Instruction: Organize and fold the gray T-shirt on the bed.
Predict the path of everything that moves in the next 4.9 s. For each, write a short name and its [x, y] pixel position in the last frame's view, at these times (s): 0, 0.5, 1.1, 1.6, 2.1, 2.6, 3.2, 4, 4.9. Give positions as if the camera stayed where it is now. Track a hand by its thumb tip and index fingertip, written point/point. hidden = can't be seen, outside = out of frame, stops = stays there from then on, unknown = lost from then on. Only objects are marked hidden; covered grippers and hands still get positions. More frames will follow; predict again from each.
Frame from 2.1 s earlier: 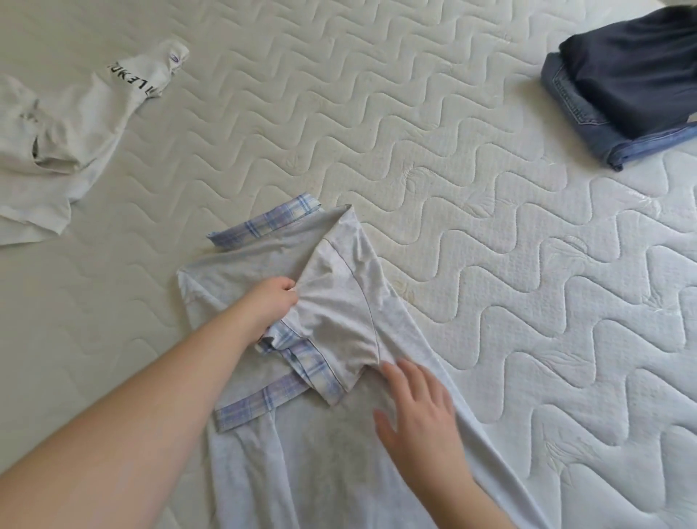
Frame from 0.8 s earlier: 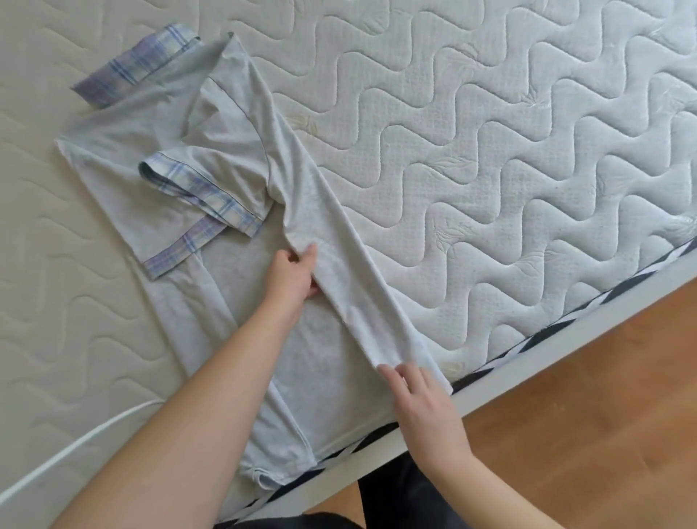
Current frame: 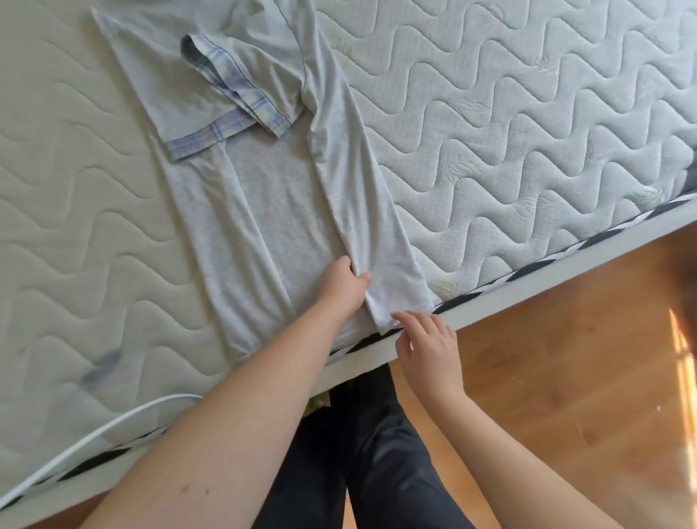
gray T-shirt with plaid collar: [272, 164] [275, 165] [267, 160] [279, 155] [274, 153] [265, 137] [269, 150] [260, 149] [268, 124]
left hand: [369, 271]/[360, 275] [359, 291]/[357, 295] [338, 245]/[341, 258] [269, 141]/[280, 141] [232, 42]/[185, 34] [199, 31]/outside outside [236, 17]/[203, 12] [269, 54]/[270, 44]
right hand: [408, 335]/[397, 316] [415, 291]/[428, 302] [399, 259]/[407, 254] [331, 137]/[331, 104] [306, 144]/[310, 111] [307, 141]/[316, 109] [308, 144]/[316, 110] [305, 140]/[316, 104] [329, 34]/[316, 36]

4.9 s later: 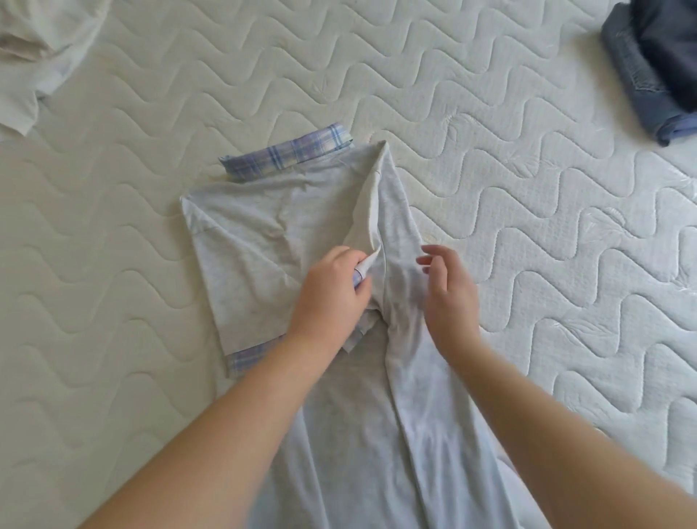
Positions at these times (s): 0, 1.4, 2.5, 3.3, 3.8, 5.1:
gray T-shirt with plaid collar: [348, 354] [344, 364] [348, 369] [349, 362] [349, 369] [344, 434]
left hand: [361, 276]/[363, 263] [320, 327]/[329, 306] [316, 344]/[324, 326] [349, 279]/[326, 259] [350, 364]/[339, 320] outside
right hand: [434, 262]/[414, 251] [405, 287]/[418, 285] [411, 300]/[428, 300] [431, 304]/[446, 305] [383, 373]/[391, 328] outside

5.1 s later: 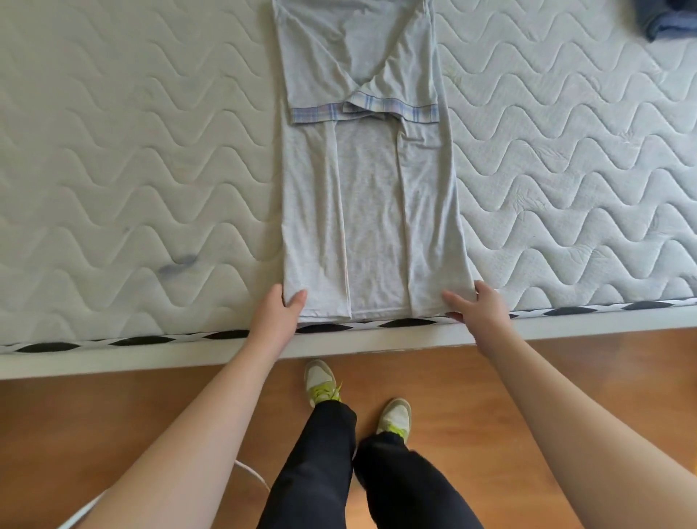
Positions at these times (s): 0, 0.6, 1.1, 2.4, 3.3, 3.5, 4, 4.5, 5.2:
gray T-shirt with plaid collar: [370, 136] [373, 160] [373, 165] [390, 253] [358, 206] [349, 152] [364, 104] [364, 157] [365, 173]
left hand: [303, 289]/[294, 299] [300, 354]/[308, 329] [287, 348]/[307, 324] [313, 435]/[318, 416] [273, 288]/[306, 278] [263, 222]/[295, 224] [272, 84]/[294, 86] [295, 85]/[313, 85] [297, 90]/[295, 89]
right hand: [444, 292]/[452, 290] [461, 351]/[453, 318] [471, 343]/[445, 316] [503, 412]/[495, 403] [492, 291]/[507, 277] [493, 218]/[502, 202] [461, 58]/[460, 65] [424, 74]/[417, 73] [414, 76]/[410, 76]

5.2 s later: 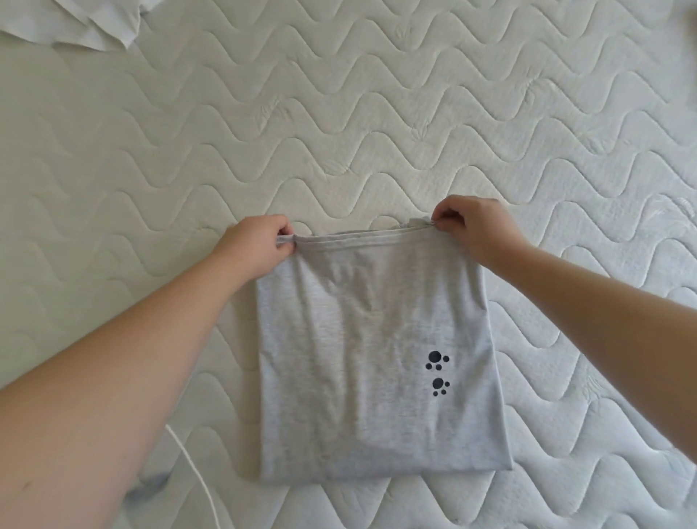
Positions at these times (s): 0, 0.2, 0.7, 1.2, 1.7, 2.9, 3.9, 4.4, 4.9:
gray T-shirt with plaid collar: [379, 354] [379, 356] [379, 359] [378, 162] [388, 198] [387, 282] stops
left hand: [291, 243]/[288, 241] [299, 247]/[293, 238] [295, 276]/[291, 262] [222, 91]/[207, 73] [266, 279]/[281, 261] [354, 323]/[353, 312] [362, 335]/[365, 322] [354, 294]/[352, 307] [356, 336]/[340, 299]
right hand: [441, 223]/[435, 222] [429, 235]/[431, 223] [440, 260]/[459, 247] [550, 63]/[620, 45] [514, 258]/[510, 251] [433, 313]/[451, 274] [415, 324]/[386, 298] [442, 315]/[450, 306] [406, 321]/[420, 277]

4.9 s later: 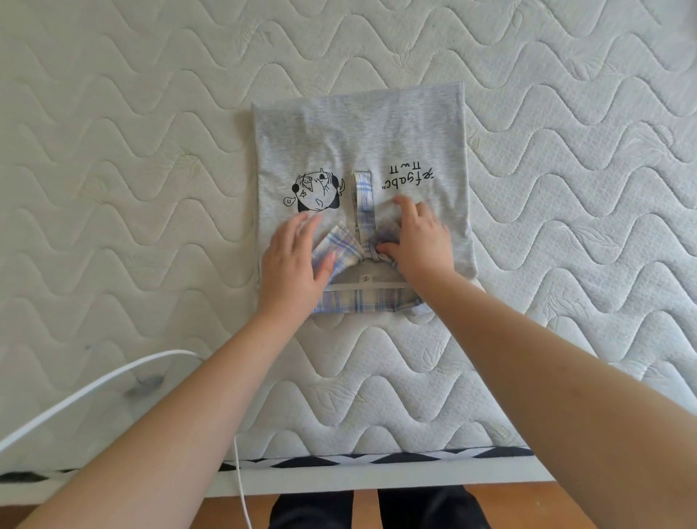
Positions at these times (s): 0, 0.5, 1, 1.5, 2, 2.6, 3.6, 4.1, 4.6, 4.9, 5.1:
gray T-shirt with plaid collar: [363, 202] [363, 203] [363, 199] [363, 197] [365, 200] [363, 198] [362, 204] [317, 232] [312, 234] [306, 237] [304, 234]
left hand: [330, 252]/[315, 218] [401, 267]/[384, 222] [402, 238]/[386, 226] [383, 253]/[376, 233] [267, 265]/[272, 296] [302, 287]/[298, 296] [277, 292]/[272, 288] [190, 247]/[188, 249] [249, 309]/[266, 314] [302, 330]/[319, 342] [343, 345]/[334, 348]
right hand: [380, 244]/[395, 202] [420, 299]/[444, 271] [435, 307]/[449, 275] [432, 296]/[443, 306] [438, 286]/[438, 302] [429, 292]/[436, 314] [452, 276]/[467, 278] [341, 349]/[346, 358] [337, 295]/[340, 303] [272, 249]/[271, 252] [258, 241]/[256, 243]

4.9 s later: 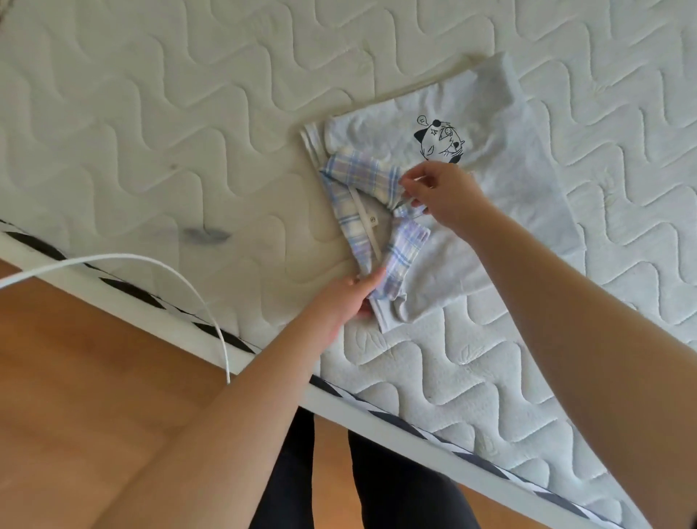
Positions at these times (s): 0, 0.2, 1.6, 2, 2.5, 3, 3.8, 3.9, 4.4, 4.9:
gray T-shirt with plaid collar: [441, 191] [440, 187] [446, 181] [504, 88] hidden hidden hidden hidden hidden hidden
left hand: [388, 268]/[384, 288] [418, 302]/[395, 301] [381, 284]/[382, 285] [374, 148]/[372, 135] unknown
right hand: [403, 183]/[402, 185] [394, 169]/[390, 170] [388, 110]/[422, 97] [668, 3]/[665, 12] unknown

